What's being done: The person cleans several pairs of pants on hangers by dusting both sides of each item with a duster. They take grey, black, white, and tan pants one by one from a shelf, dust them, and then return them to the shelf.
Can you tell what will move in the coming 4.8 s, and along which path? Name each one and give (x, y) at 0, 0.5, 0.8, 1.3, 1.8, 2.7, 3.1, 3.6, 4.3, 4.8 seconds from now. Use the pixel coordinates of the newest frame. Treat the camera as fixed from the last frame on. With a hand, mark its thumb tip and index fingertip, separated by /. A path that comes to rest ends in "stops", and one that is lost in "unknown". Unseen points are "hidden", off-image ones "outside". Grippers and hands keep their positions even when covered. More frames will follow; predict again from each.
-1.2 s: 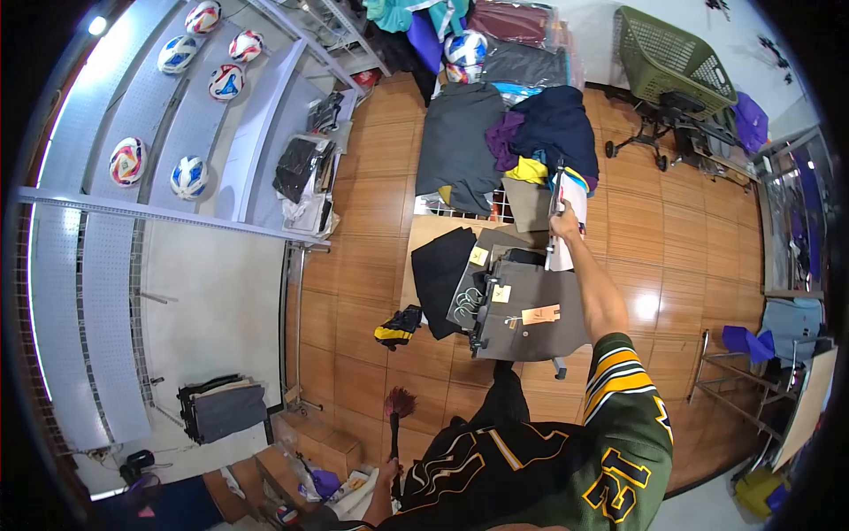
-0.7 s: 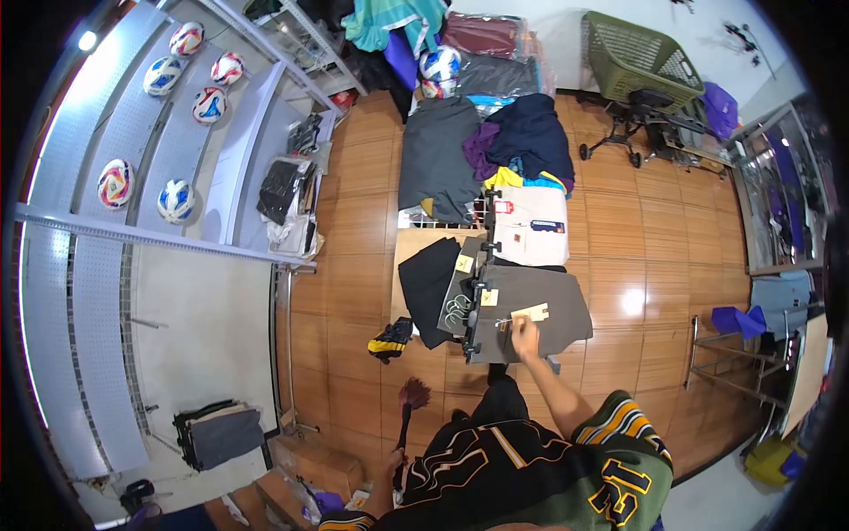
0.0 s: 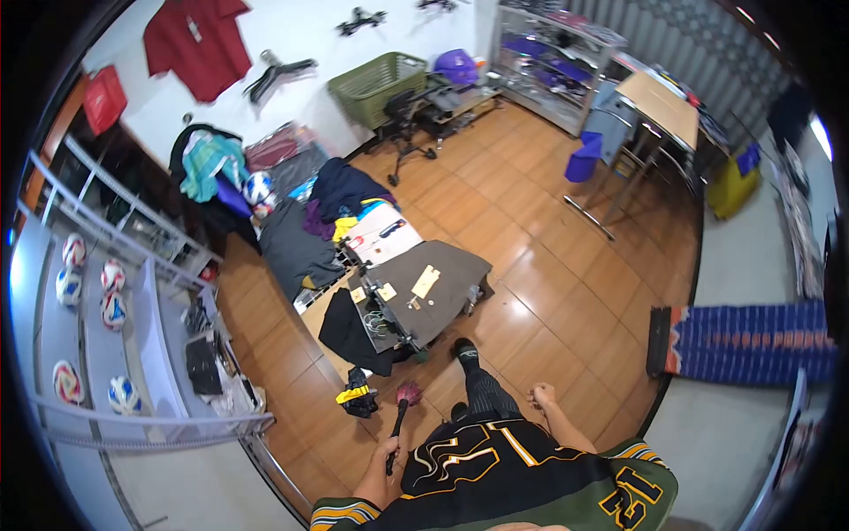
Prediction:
pink and black feather duster: (402, 410) (450, 413) (519, 415) (595, 458) (601, 463) (648, 515) (719, 505) (736, 463) (650, 410) (714, 446)
tan pants on hanger: hidden outside outside outside outside outside (684, 529) outside (657, 508) (655, 512)
left hand: (397, 436)/(400, 438) (436, 432)/(432, 435) (495, 429)/(490, 431) (562, 472)/(562, 462) (568, 477)/(569, 465) (610, 508)/(618, 501) (648, 523)/(664, 514) (660, 497)/(678, 484) (598, 432)/(599, 424) (639, 492)/(646, 484)
right hand: (535, 388)/(530, 389) (568, 488)/(567, 485) outside outside outside unknown

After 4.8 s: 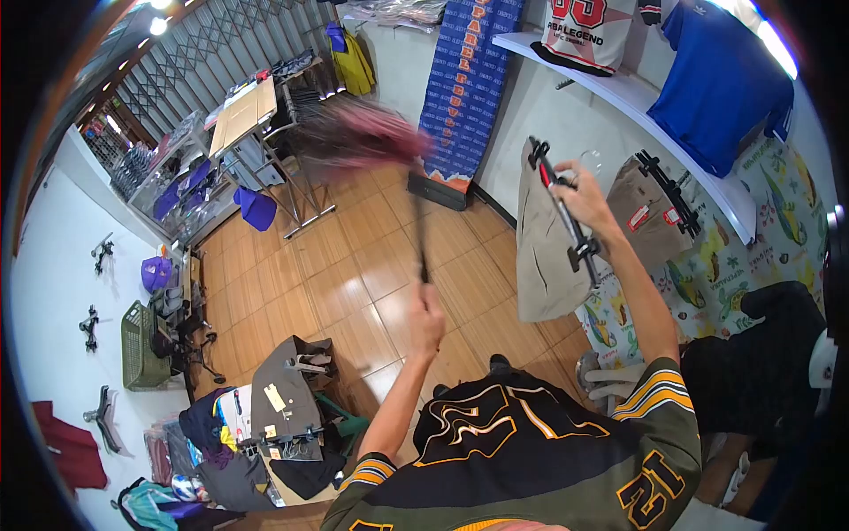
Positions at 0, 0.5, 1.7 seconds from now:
pink and black feather duster: (413, 189) (377, 175) (375, 192)
tan pants on hanger: (550, 242) (562, 222) (505, 234)
left hand: (432, 288)/(431, 277) (409, 287)/(397, 267) (396, 321)/(380, 299)
right hand: (557, 189)/(557, 172) (582, 152)/(578, 141) (503, 160)/(497, 150)

